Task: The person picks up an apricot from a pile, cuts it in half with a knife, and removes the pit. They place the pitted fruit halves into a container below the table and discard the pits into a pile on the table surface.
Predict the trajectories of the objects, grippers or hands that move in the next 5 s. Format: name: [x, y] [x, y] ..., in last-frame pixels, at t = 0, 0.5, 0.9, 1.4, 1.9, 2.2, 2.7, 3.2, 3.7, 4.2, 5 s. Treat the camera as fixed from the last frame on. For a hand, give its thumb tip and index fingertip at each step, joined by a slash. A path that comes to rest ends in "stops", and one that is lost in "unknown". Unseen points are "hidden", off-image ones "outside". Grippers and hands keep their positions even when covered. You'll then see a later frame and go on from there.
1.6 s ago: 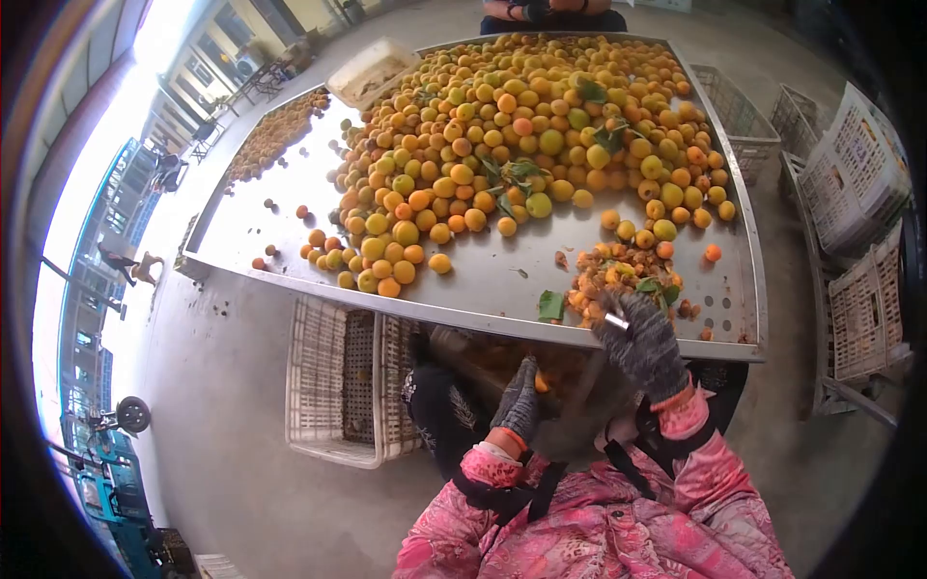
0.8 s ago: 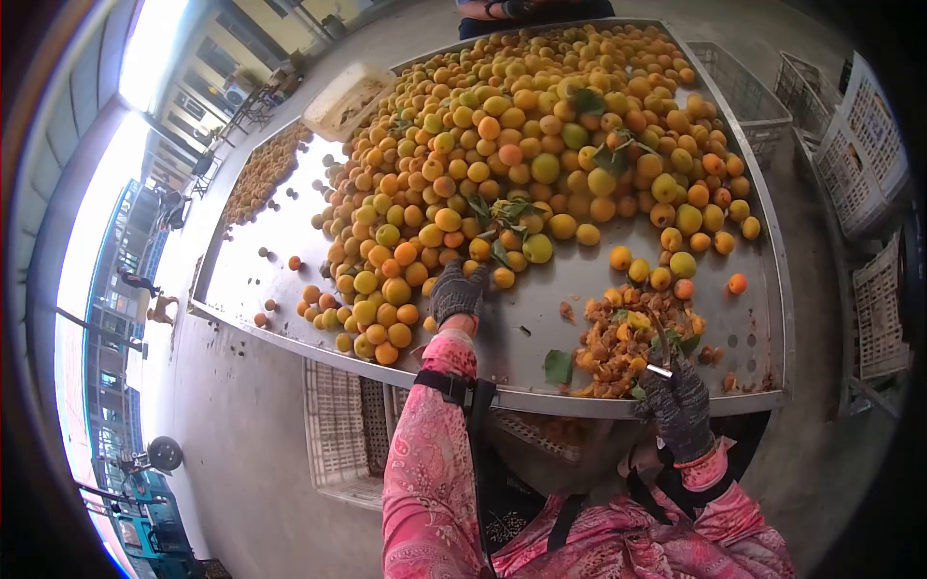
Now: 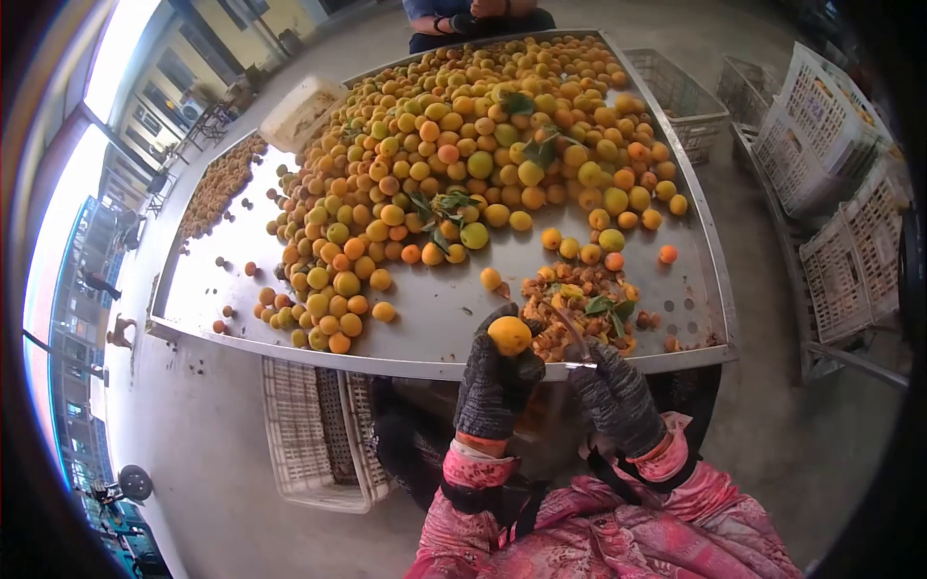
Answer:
curved knife with red handle: [581, 362] [570, 367] [574, 391] [562, 413] [567, 420] [569, 416] [563, 414] [564, 413] [559, 405] [560, 408] [568, 401]
yellow-orange apricot: [508, 336] [532, 364] [512, 381] [522, 402] [538, 416] [537, 409] [532, 405] [534, 403] [533, 393] [536, 400] [543, 420]
left hand: [478, 337]/[506, 316] [508, 366]/[522, 336] [503, 392]/[508, 352] [495, 419]/[511, 371] [525, 438]/[532, 383] [534, 424]/[533, 379] [528, 418]/[529, 378] [529, 413]/[537, 382] [537, 405]/[535, 380] [536, 405]/[536, 381] [525, 401]/[550, 399]
right hand: [581, 387]/[577, 369] [567, 393]/[560, 374] [572, 416]/[567, 396] [563, 441]/[558, 413] [568, 451]/[568, 424] [567, 444]/[562, 410] [563, 448]/[555, 425] [566, 455]/[555, 431] [561, 445]/[552, 415] [569, 441]/[559, 418] [552, 441]/[552, 395]

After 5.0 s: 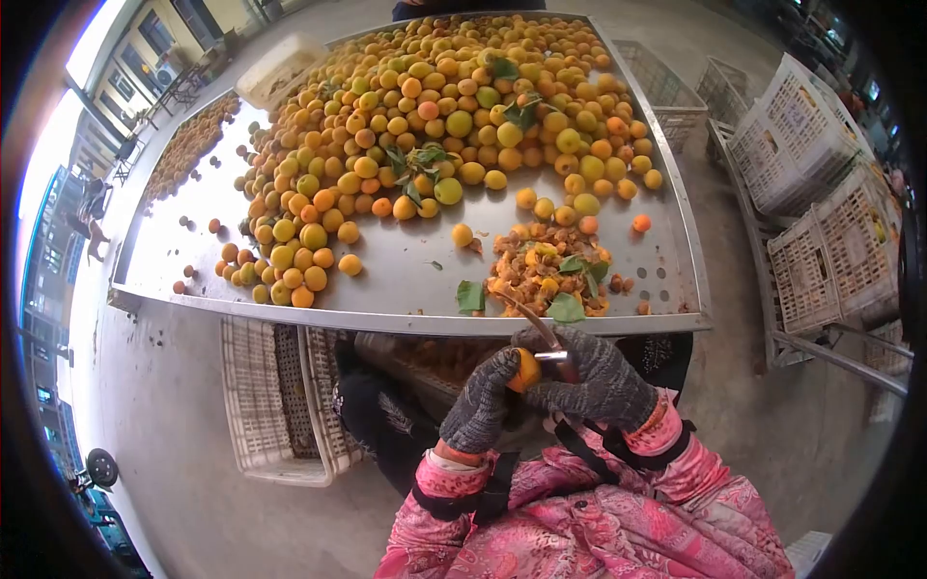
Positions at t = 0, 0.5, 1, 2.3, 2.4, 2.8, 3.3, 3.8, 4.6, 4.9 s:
curved knife with red handle: [552, 347] [531, 354] [543, 371] [647, 324] [646, 296] [631, 307] [629, 296] [579, 339] [508, 395] [542, 344]
yellow-orange apricot: [523, 371] [524, 377] [458, 365] [538, 373] [537, 374] [542, 377] [537, 377] [521, 379] [497, 384] [490, 385]
left hand: [503, 351]/[528, 352] [507, 367]/[521, 358] [435, 350]/[455, 344] [510, 361]/[539, 354] [512, 365]/[537, 356] [526, 371]/[539, 359] [535, 373]/[537, 360] [550, 378]/[549, 365] [497, 361]/[518, 369] [476, 368]/[488, 366]
right hand: [537, 390]/[533, 342] [515, 405]/[520, 347] [504, 402]/[520, 362] [594, 320]/[600, 295] [592, 308]/[596, 282] [587, 316]/[584, 297] [582, 306]/[581, 292] [534, 354]/[534, 342] [519, 403]/[508, 377] [519, 361]/[517, 345]

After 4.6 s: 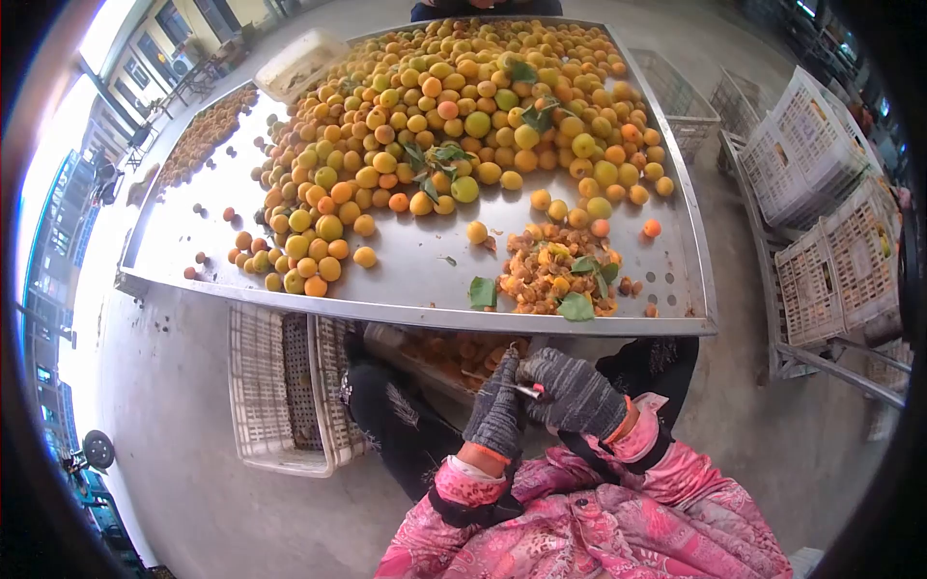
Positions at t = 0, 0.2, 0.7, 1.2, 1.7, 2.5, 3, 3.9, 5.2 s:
curved knife with red handle: [517, 388] [553, 338] [589, 270] [590, 284] [591, 280] [573, 319] [573, 341] [578, 353] [557, 348]
yellow apricot with dark spots: [420, 204] [420, 204] [420, 204] [422, 195] [479, 198] [545, 300] [537, 316] [544, 346] [536, 330]
left hand: [507, 356]/[527, 365] [486, 362]/[498, 361] [448, 313]/[454, 310] [437, 206]/[410, 192] [475, 209]/[470, 187] [546, 326]/[527, 276] [531, 336]/[527, 294] [546, 369]/[533, 315] [547, 342]/[538, 311]
right hand: [527, 397]/[518, 370] [530, 354]/[529, 339] [576, 292]/[594, 264] [581, 308]/[584, 291] [585, 307]/[585, 285] [570, 361]/[562, 337] [564, 374]/[558, 348] [577, 389]/[568, 358] [558, 390]/[544, 365]

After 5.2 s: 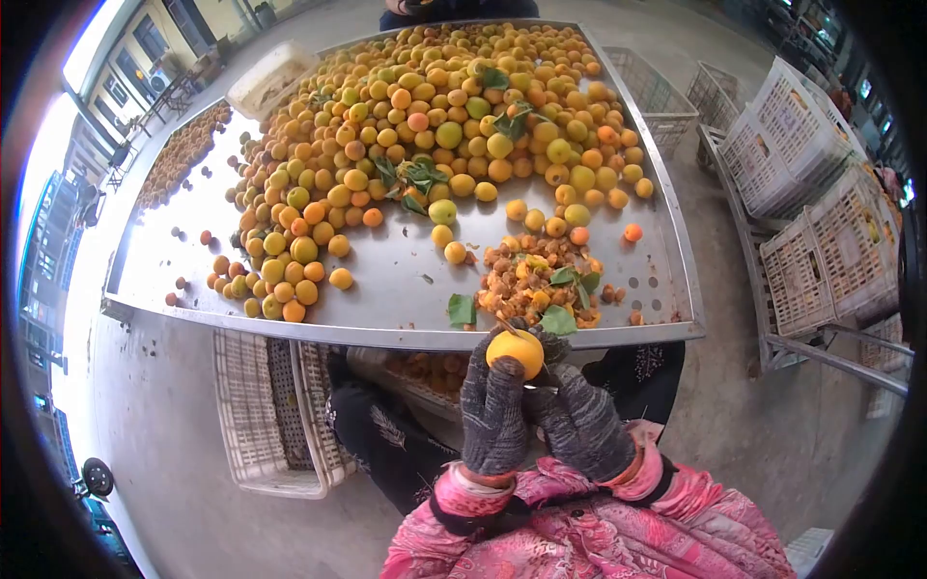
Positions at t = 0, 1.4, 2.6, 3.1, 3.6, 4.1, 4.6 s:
curved knife with red handle: [537, 371] [549, 363] [533, 363] [538, 376] [568, 359] [535, 358] [534, 353]
yellow apricot with dark spots: [514, 355] [528, 353] [508, 346] [512, 356] [511, 366] [527, 386] [508, 374]
left hand: [526, 366]/[516, 333] [524, 369]/[513, 343] [520, 347]/[509, 329] [521, 360]/[506, 336] [501, 361]/[505, 345] [515, 380]/[524, 366] [484, 373]/[507, 359]
right hand: [540, 412]/[525, 389] [546, 403]/[541, 377] [541, 400]/[533, 373] [541, 424]/[531, 395] [543, 403]/[549, 356] [523, 414]/[529, 348] [513, 398]/[522, 347]

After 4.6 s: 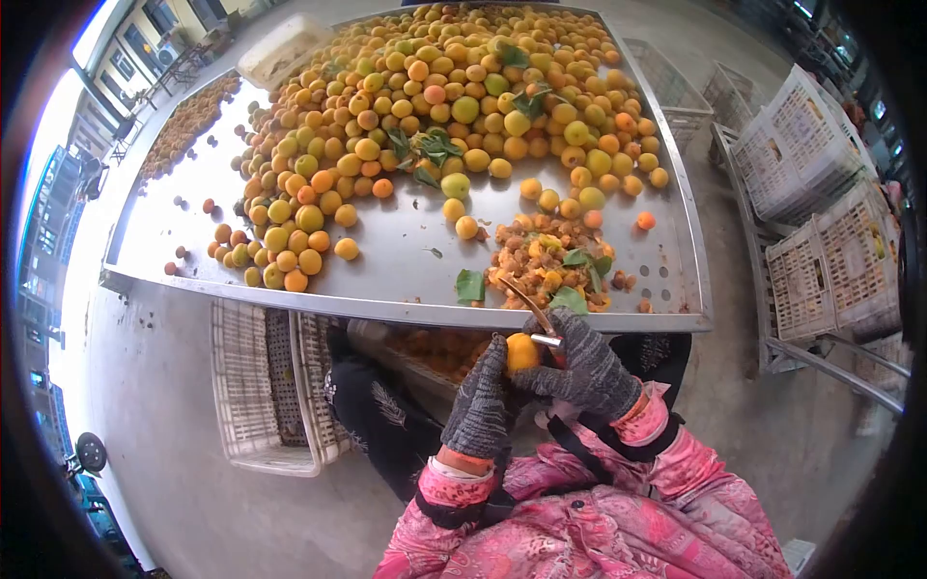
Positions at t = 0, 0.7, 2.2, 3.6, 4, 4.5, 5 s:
curved knife with red handle: [547, 333] [509, 381] [519, 374] [522, 366] [532, 381] [555, 359] [535, 354]
yellow apricot with dark spots: [520, 353] [461, 352] [496, 354] [509, 356] [516, 373] [527, 379] [526, 382]
left hand: [495, 351]/[518, 337] [430, 356]/[460, 322] [487, 367]/[490, 339] [519, 360]/[501, 336] [525, 375]/[514, 348] [517, 366]/[532, 356] [519, 378]/[523, 364]
right hand: [525, 378]/[535, 326] [508, 416]/[521, 380] [519, 411]/[523, 373] [542, 413]/[535, 383] [553, 432]/[535, 415] [535, 413]/[536, 343] [515, 411]/[532, 343]

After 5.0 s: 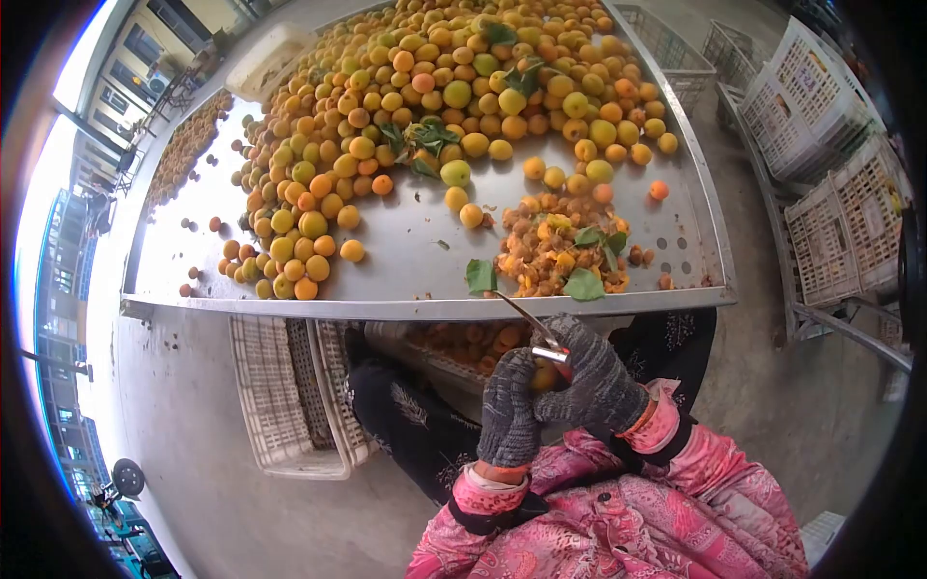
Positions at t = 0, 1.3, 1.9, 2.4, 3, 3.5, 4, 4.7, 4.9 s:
curved knife with red handle: [549, 345] [532, 395] [542, 347] [541, 346] [639, 296] [612, 343] [695, 317] [693, 307] [680, 285]
yellow apricot with dark spots: [542, 375] [517, 384] [455, 372] [503, 356] [500, 359] [519, 349] [550, 369] [560, 367] [565, 370]
left hand: [534, 371]/[538, 355] [512, 372]/[520, 362] [430, 359]/[461, 342] [498, 370]/[503, 346] [481, 357]/[500, 334] [514, 352]/[531, 329] [505, 347]/[550, 345] [531, 354]/[568, 348] [539, 355]/[567, 352]
right hand: [532, 406]/[545, 333] [523, 411]/[534, 371] [523, 380]/[504, 348] [520, 369]/[509, 345] [608, 299]/[593, 293] [565, 348]/[565, 329] [650, 299]/[647, 270] [645, 301]/[647, 280] [645, 283]/[634, 259]

